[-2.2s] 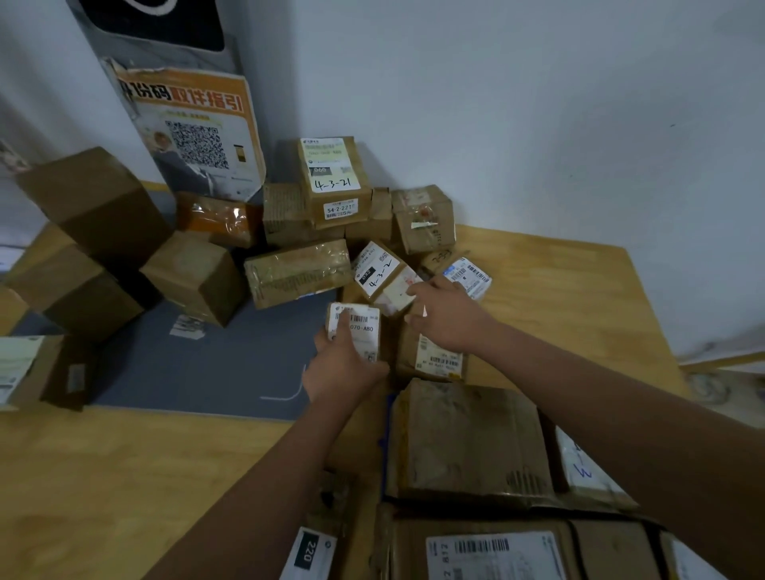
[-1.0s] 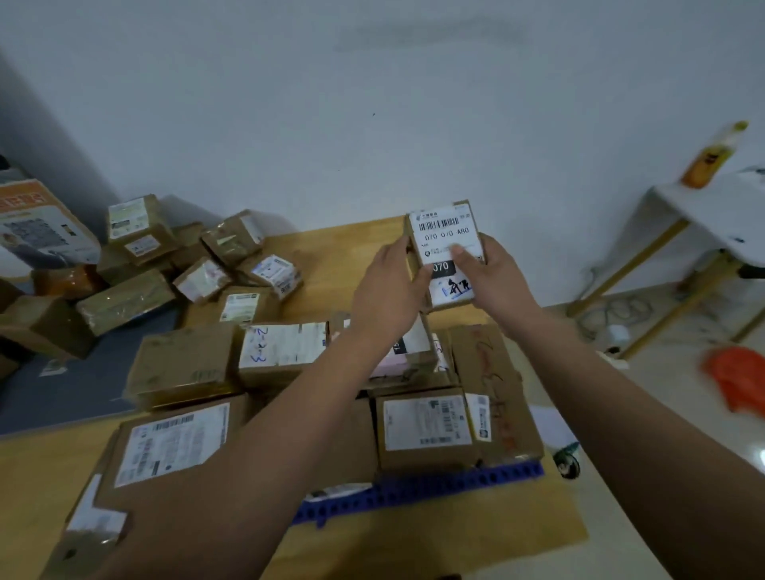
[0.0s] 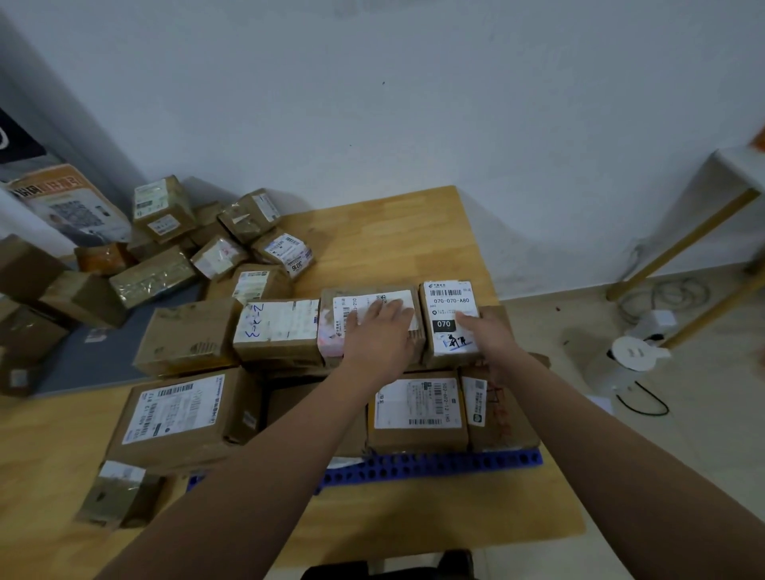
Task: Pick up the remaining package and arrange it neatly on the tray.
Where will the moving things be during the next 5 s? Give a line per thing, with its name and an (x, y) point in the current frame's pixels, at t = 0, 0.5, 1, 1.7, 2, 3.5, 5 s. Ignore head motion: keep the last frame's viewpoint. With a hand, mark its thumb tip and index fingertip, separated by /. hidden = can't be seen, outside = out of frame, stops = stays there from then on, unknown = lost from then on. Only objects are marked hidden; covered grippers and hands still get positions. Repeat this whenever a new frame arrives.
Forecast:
brown box with yellowish label: (255, 285) (255, 285) (255, 285) (255, 285) (255, 285) (252, 295) (202, 222)
left hand: (415, 334)/(409, 303) (416, 330)/(411, 300) (434, 350)/(431, 308) (435, 344)/(426, 302) (400, 339)/(394, 295) (188, 322)/(196, 301) (142, 229)/(117, 202)
right hand: (455, 315)/(456, 317) (460, 316)/(462, 315) (454, 315)/(457, 316) (461, 313)/(475, 304) (444, 316)/(466, 288) (248, 279)/(268, 262) (208, 208)/(230, 187)

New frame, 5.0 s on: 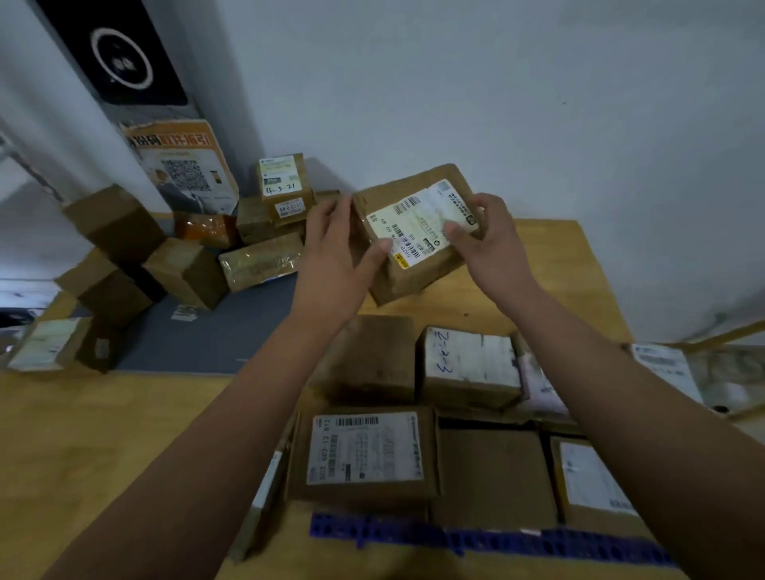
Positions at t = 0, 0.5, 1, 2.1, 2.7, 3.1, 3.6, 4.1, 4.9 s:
brown box with yellowish label: (416, 231) (559, 373) (570, 496) (513, 467) (504, 467) stops
long worn box with 220 label: (262, 493) (262, 493) (262, 493) (262, 493) (262, 493) (262, 493) (247, 473) (169, 435) (311, 393)
left hand: (384, 234)/(346, 191) (573, 475)/(519, 362) outside/(518, 469) (491, 525)/(476, 461) (382, 514)/(368, 471) (176, 498)/(161, 454) (215, 496)/(217, 470) (133, 435)/(141, 420) (266, 472)/(267, 404)
right hand: (448, 220)/(466, 198) (585, 448)/(622, 342) (596, 566)/(617, 475) (551, 516)/(561, 471) (463, 515)/(462, 458) (245, 484)/(243, 433) (219, 496)/(257, 453) (160, 443)/(190, 404) (265, 489)/(378, 385)

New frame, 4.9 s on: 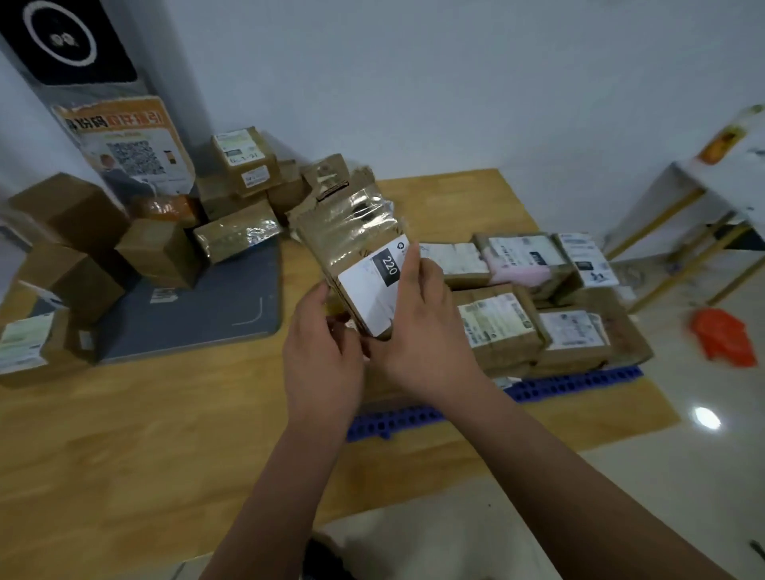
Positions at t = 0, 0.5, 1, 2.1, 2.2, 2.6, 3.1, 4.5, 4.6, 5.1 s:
long worn box with 220 label: (362, 261) (668, 301) (631, 314) (628, 312) (630, 311) (656, 322) (701, 353) (650, 293) stops
left hand: (339, 326)/(328, 279) (608, 353)/(593, 295) (604, 361)/(603, 290) (588, 348)/(565, 286) (595, 347)/(566, 285) (624, 357)/(600, 293) (648, 368)/(651, 312) (591, 279)/(601, 254) (587, 281)/(600, 255) (584, 286)/(599, 259)
right hand: (345, 331)/(414, 237) (661, 376)/(703, 273) (652, 354)/(640, 281) (646, 302)/(638, 280) (645, 301)/(643, 288) (660, 309)/(654, 309) (702, 350)/(665, 343) (642, 291)/(632, 301) stops

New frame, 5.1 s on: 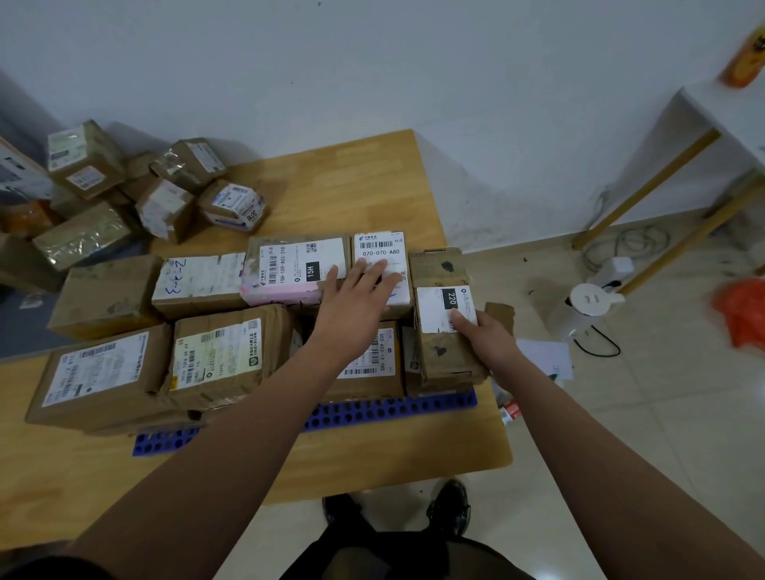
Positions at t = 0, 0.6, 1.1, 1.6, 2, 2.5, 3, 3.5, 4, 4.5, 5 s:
plain brown box with round print: hidden hidden hidden (77, 199) (77, 199) (77, 199) (77, 199) (64, 193) (112, 193) (92, 212) (48, 216)
brown box marked 4-3-21: (82, 159) (82, 159) (82, 159) (82, 159) (82, 159) (82, 159) (82, 159) (82, 159) (91, 142) stops
left hand: (373, 302)/(394, 268) (379, 333)/(391, 308) (376, 341)/(378, 307) (232, 287)/(226, 246) outside outside outside outside/(5, 199) (63, 204)/(65, 194) (15, 205)/(21, 195) outside
right hand: (451, 308)/(450, 313) (454, 312)/(456, 303) (443, 316)/(459, 280) (314, 266)/(319, 227) (92, 247)/(98, 207) outside/(8, 229) outside (32, 206)/(25, 202) (74, 192)/(97, 177) (52, 187)/(73, 185) outside/(22, 168)

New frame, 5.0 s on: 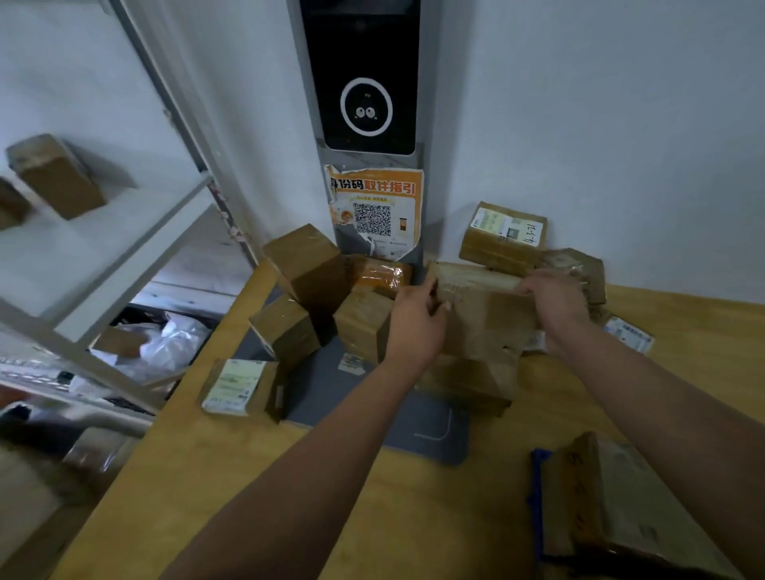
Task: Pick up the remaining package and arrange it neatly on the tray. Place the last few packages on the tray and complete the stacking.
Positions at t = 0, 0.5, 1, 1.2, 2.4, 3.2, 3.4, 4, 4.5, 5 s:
plain brown box with round print: (480, 313) (432, 408) (381, 411) (368, 405) (358, 404) stops
large brown box with white barcode label: (307, 268) (307, 268) (307, 268) (307, 268) (341, 244) (764, 289) outside outside outside outside
left hand: (446, 301)/(442, 277) (395, 403)/(389, 382) (334, 387)/(334, 371) (317, 387)/(319, 371) (329, 271)/(301, 241) outside outside outside outside outside
right hand: (510, 281)/(518, 270) (477, 382)/(481, 352) (404, 380)/(413, 369) (381, 369)/(395, 352) (355, 230)/(375, 242) outside outside unknown

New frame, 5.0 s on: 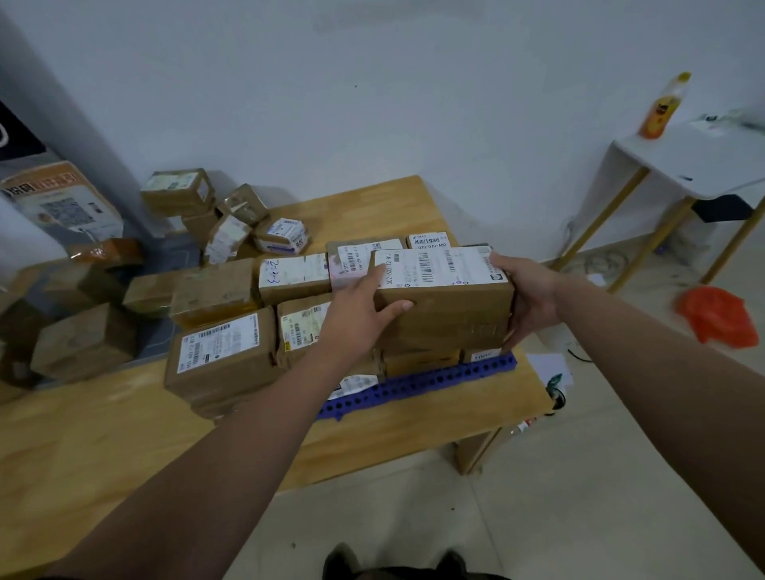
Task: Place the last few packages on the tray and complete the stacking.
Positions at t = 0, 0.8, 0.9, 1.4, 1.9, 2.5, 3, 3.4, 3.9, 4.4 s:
large brown box with white barcode label: (441, 295) (443, 300) (442, 299) (441, 299) (442, 301) (441, 297) (435, 307) (430, 311) (426, 312) (423, 311)
left hand: (409, 297)/(381, 261) (414, 298)/(385, 263) (415, 301)/(384, 265) (413, 299)/(381, 262) (407, 305)/(383, 271) (351, 351)/(352, 308) (342, 351)/(349, 311) (382, 362)/(355, 291) (372, 340)/(368, 306) (368, 337)/(364, 314)
right hand: (484, 260)/(476, 292) (485, 263)/(477, 298) (485, 263)/(477, 297) (483, 266)/(476, 301) (481, 271)/(478, 299) (476, 271)/(474, 292) (464, 280)/(467, 296) (460, 282)/(466, 298) (463, 275)/(469, 289) (459, 275)/(471, 300)

